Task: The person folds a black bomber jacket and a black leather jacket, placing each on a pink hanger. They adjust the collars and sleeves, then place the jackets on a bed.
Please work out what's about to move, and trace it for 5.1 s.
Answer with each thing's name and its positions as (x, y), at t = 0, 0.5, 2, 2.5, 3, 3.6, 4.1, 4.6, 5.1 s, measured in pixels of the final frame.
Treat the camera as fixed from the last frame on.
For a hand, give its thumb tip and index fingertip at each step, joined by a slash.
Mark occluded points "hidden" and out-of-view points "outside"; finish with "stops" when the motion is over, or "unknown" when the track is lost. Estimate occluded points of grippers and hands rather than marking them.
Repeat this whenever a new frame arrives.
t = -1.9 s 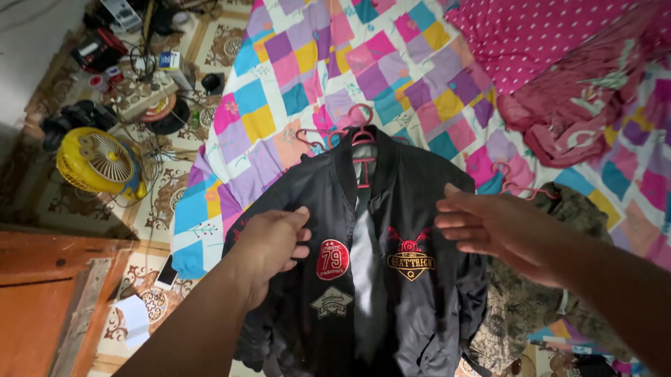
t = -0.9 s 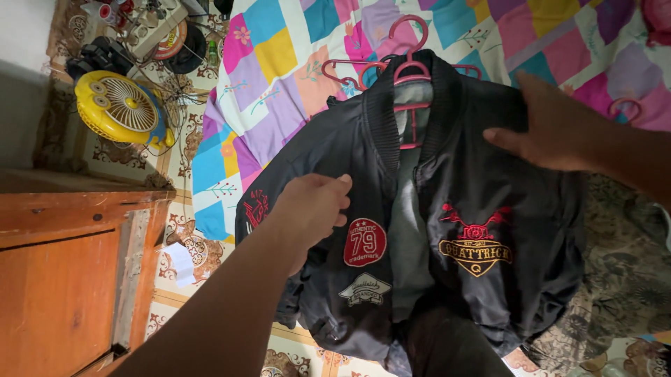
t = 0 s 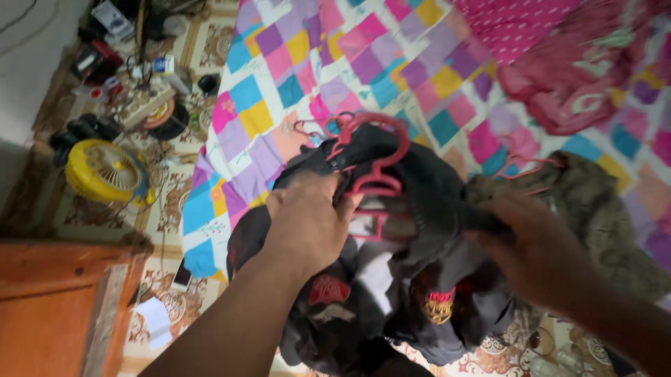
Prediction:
black bomber jacket with pink hanger: (388, 267) (419, 361) hidden hidden hidden hidden hidden hidden hidden
left hand: (357, 201)/(338, 185) (402, 233)/(381, 211) unknown
right hand: (468, 238)/(480, 220) (548, 294)/(554, 271) unknown

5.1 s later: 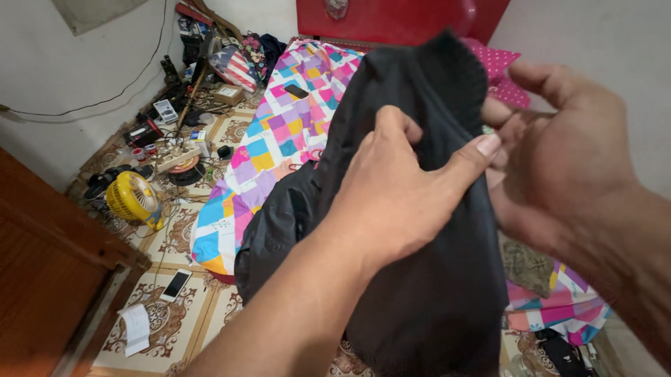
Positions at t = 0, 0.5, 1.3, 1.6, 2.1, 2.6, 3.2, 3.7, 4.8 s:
black bomber jacket with pink hanger: (430, 257) (385, 282) (425, 290) (430, 298) (405, 281) (391, 262) (391, 258) (374, 291) (370, 330)
left hand: (491, 147)/(404, 132) (389, 183)/(379, 146) (363, 204)/(385, 183) (393, 196)/(371, 145) (329, 208)/(284, 125) (263, 190)/(253, 180) (228, 209)/(222, 229) (304, 203)/(295, 134) (404, 167)/(385, 152)
right hand: (540, 76)/(505, 78) (466, 129)/(407, 143) (496, 204)/(502, 201) (513, 185)/(523, 191) (523, 169)/(548, 187) (536, 155)/(535, 182) (549, 126)/(558, 160) (461, 175)/(481, 196) (436, 194)/(461, 205)

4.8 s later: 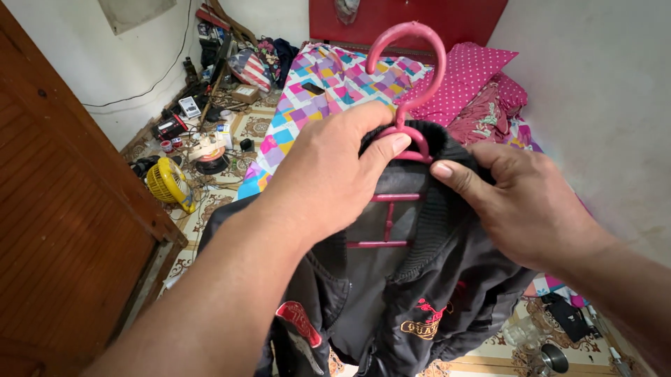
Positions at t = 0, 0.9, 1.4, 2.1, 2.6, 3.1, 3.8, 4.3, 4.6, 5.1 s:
black bomber jacket with pink hanger: (383, 278) (341, 245) (340, 249) (382, 250) (385, 259) (387, 257) (396, 217) (403, 233) (408, 232) (408, 220)
left hand: (407, 138)/(391, 130) (340, 126)/(312, 121) (336, 127)/(310, 122) (401, 129)/(376, 108) (406, 106)/(406, 97) (424, 89)/(423, 72) (362, 177)/(313, 163) (348, 165)/(317, 152) (388, 197)/(366, 203) (445, 252)/(434, 257)
right hand: (432, 166)/(453, 177) (492, 237)/(484, 228) (501, 241)/(500, 233) (432, 155)/(441, 151) (452, 150)/(448, 151) (443, 159)/(431, 172) (476, 89)/(490, 103) (493, 84)/(520, 123) (492, 83)/(515, 125) (486, 74)/(517, 99)

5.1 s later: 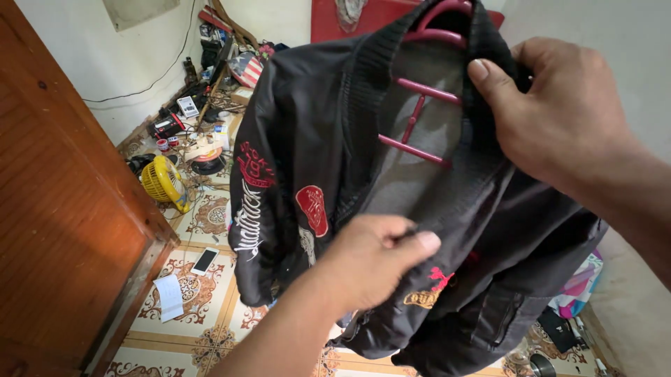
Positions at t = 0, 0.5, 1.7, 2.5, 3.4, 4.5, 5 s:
black bomber jacket with pink hanger: (404, 209) (411, 219) (402, 218) (390, 204) (414, 203) (347, 250) (335, 229)
left hand: (439, 240)/(429, 248) (382, 234)/(347, 264) (365, 202)/(359, 200) (224, 170)/(212, 166) (239, 280)/(230, 274) (329, 132)/(313, 132) (291, 105)/(276, 100)
right hand: (478, 68)/(508, 94) (497, 54)/(527, 75) (494, 96)/(513, 124) (519, 82)/(549, 107) (557, 50)/(559, 101) (447, 221)/(470, 179) (473, 247)/(482, 236)

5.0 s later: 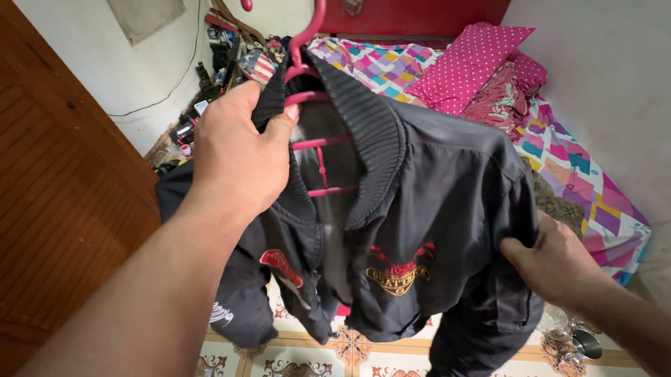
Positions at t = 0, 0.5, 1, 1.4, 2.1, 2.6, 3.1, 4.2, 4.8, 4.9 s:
black bomber jacket with pink hanger: (351, 230) (352, 222) (361, 235) (375, 256) (385, 296) (380, 284) (374, 284) (385, 277) (379, 281) (380, 285)
left hand: (295, 110)/(279, 105) (289, 107)/(275, 106) (313, 117)/(300, 121) (363, 154)/(340, 151) (408, 123)/(408, 119) (407, 132)/(401, 132) (403, 134)/(396, 132) (397, 196)/(383, 177) (374, 191)/(354, 171) (378, 194)/(355, 170)
right hand: (501, 239)/(511, 226) (505, 226)/(505, 242) (499, 241)/(510, 207) (416, 172)/(415, 147) (418, 175)/(428, 182) (410, 172)/(386, 178) (400, 195)/(420, 164) (428, 184)/(442, 167) (439, 201)/(442, 197) (447, 204)/(454, 197)

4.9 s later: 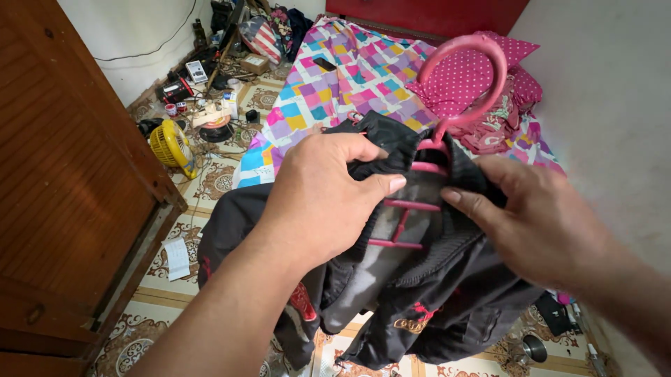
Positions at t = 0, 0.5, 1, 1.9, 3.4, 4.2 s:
black bomber jacket with pink hanger: (383, 272) (394, 291) (389, 274) (378, 278) (391, 309) (410, 312)
left hand: (398, 182)/(376, 154) (355, 221)/(329, 213) (357, 197)/(347, 188) (344, 200)/(333, 189) (352, 228)/(338, 226) (370, 233)/(363, 219)
right hand: (457, 200)/(463, 194) (460, 221)/(458, 211) (467, 217)/(475, 212) (474, 242)/(476, 234) (485, 260)/(482, 253) (508, 272)/(512, 260)

